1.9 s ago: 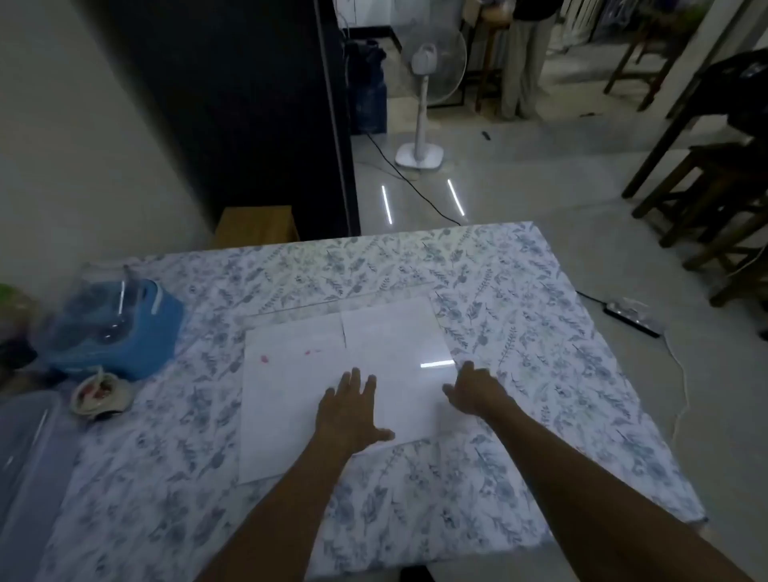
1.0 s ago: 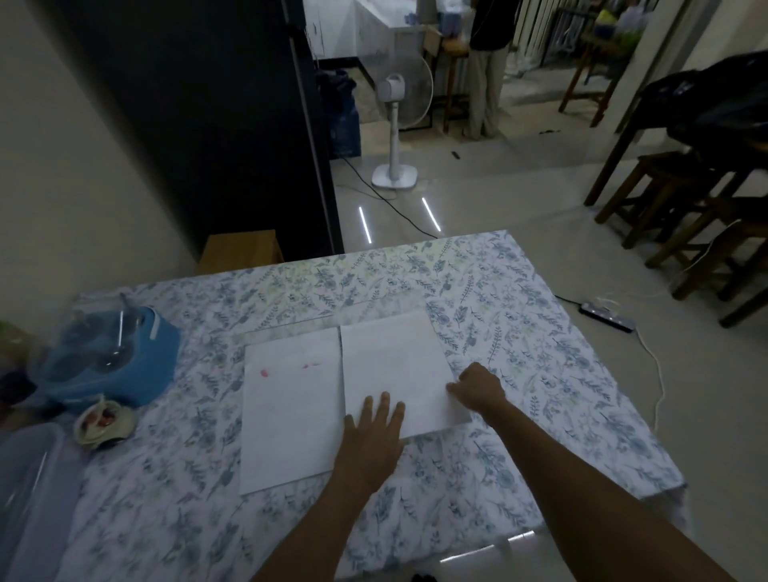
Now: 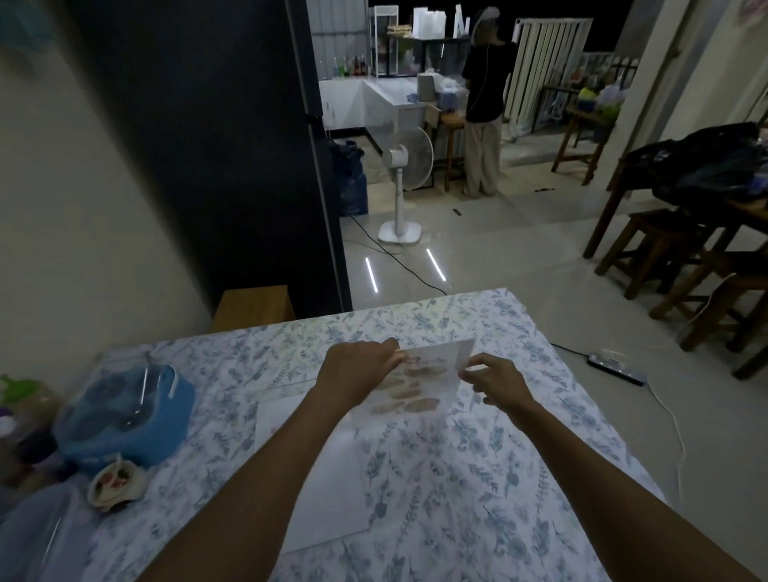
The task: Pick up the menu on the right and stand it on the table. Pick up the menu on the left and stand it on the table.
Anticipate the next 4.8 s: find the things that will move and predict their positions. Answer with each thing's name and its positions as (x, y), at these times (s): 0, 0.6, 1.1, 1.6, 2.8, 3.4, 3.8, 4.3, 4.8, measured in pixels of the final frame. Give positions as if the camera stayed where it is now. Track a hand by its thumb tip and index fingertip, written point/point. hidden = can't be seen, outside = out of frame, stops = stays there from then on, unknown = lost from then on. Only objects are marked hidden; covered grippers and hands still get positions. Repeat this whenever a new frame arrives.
Thai food menu in acrylic stand: (412, 383) (402, 360) stops
Chinese food menu in acrylic stand: (322, 474) (322, 474) (322, 474) (322, 474) (259, 478) (258, 445) (270, 407) (281, 398) (272, 377)
left hand: (405, 356)/(386, 351) (393, 323)/(382, 307) (389, 310)/(376, 289) (300, 388)/(281, 367) (207, 478)/(171, 479) (199, 424)/(180, 443) (230, 413)/(222, 406) (242, 442)/(236, 437) (237, 420)/(231, 412)
right hand: (461, 371)/(462, 369) (438, 361)/(446, 357) (440, 363)/(451, 351) (376, 423)/(393, 410) (309, 480)/(326, 470) (332, 389)/(326, 393) (323, 388)/(327, 382) (321, 425)/(327, 405) (314, 408)/(328, 390)

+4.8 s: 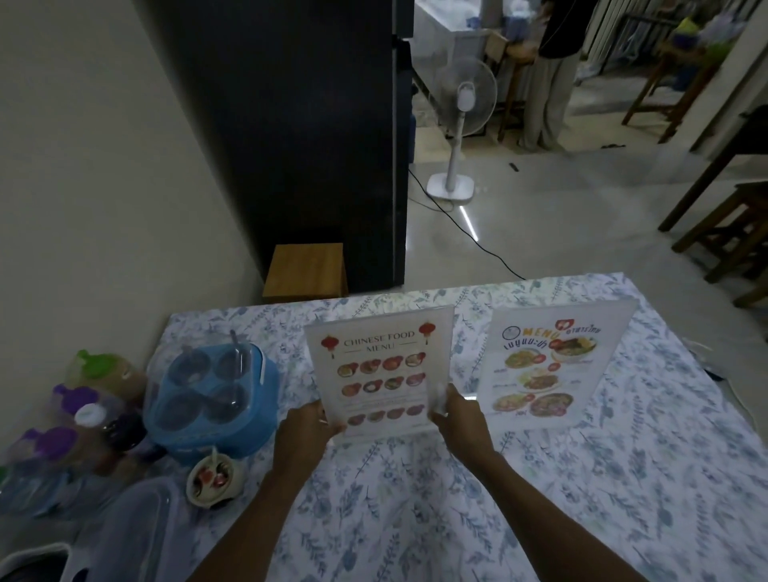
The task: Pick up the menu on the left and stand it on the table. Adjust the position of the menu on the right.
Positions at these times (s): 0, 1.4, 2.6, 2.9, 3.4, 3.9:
Thai food menu in acrylic stand: (547, 366) (547, 366) (541, 360) (584, 314) (628, 236) (608, 235)
left hand: (346, 423)/(336, 410) (353, 434)/(331, 442) (496, 397)/(479, 379) (542, 345)/(527, 328) (589, 270)/(572, 262) (576, 266)/(563, 258)
right hand: (429, 413)/(441, 391) (455, 416)/(453, 408) (577, 397)/(592, 382) (612, 345)/(622, 338) (653, 267)/(662, 263) (633, 263)/(643, 259)

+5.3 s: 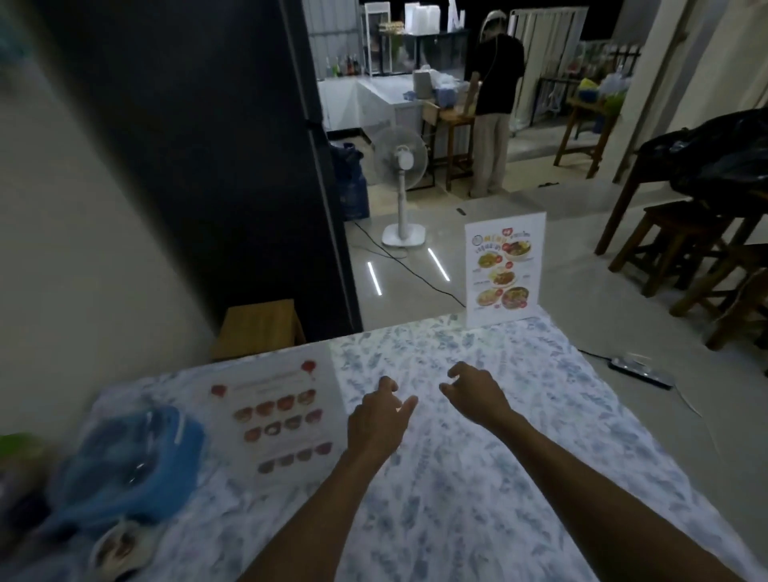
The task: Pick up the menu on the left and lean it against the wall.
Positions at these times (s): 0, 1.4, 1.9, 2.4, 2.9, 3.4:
Chinese food menu in acrylic stand: (274, 420) (279, 416) (278, 391) (209, 321) (119, 342) (97, 343)
left hand: (415, 392)/(396, 387) (235, 443)/(221, 453) (232, 405)/(221, 410) (158, 339)/(149, 348) (64, 361)/(58, 372) (43, 368)/(46, 380)
right hand: (440, 382)/(449, 375) (336, 440)/(340, 432) (329, 415)/(335, 411) (255, 354)/(274, 352) (172, 360)/(180, 365) (159, 363)/(164, 364)

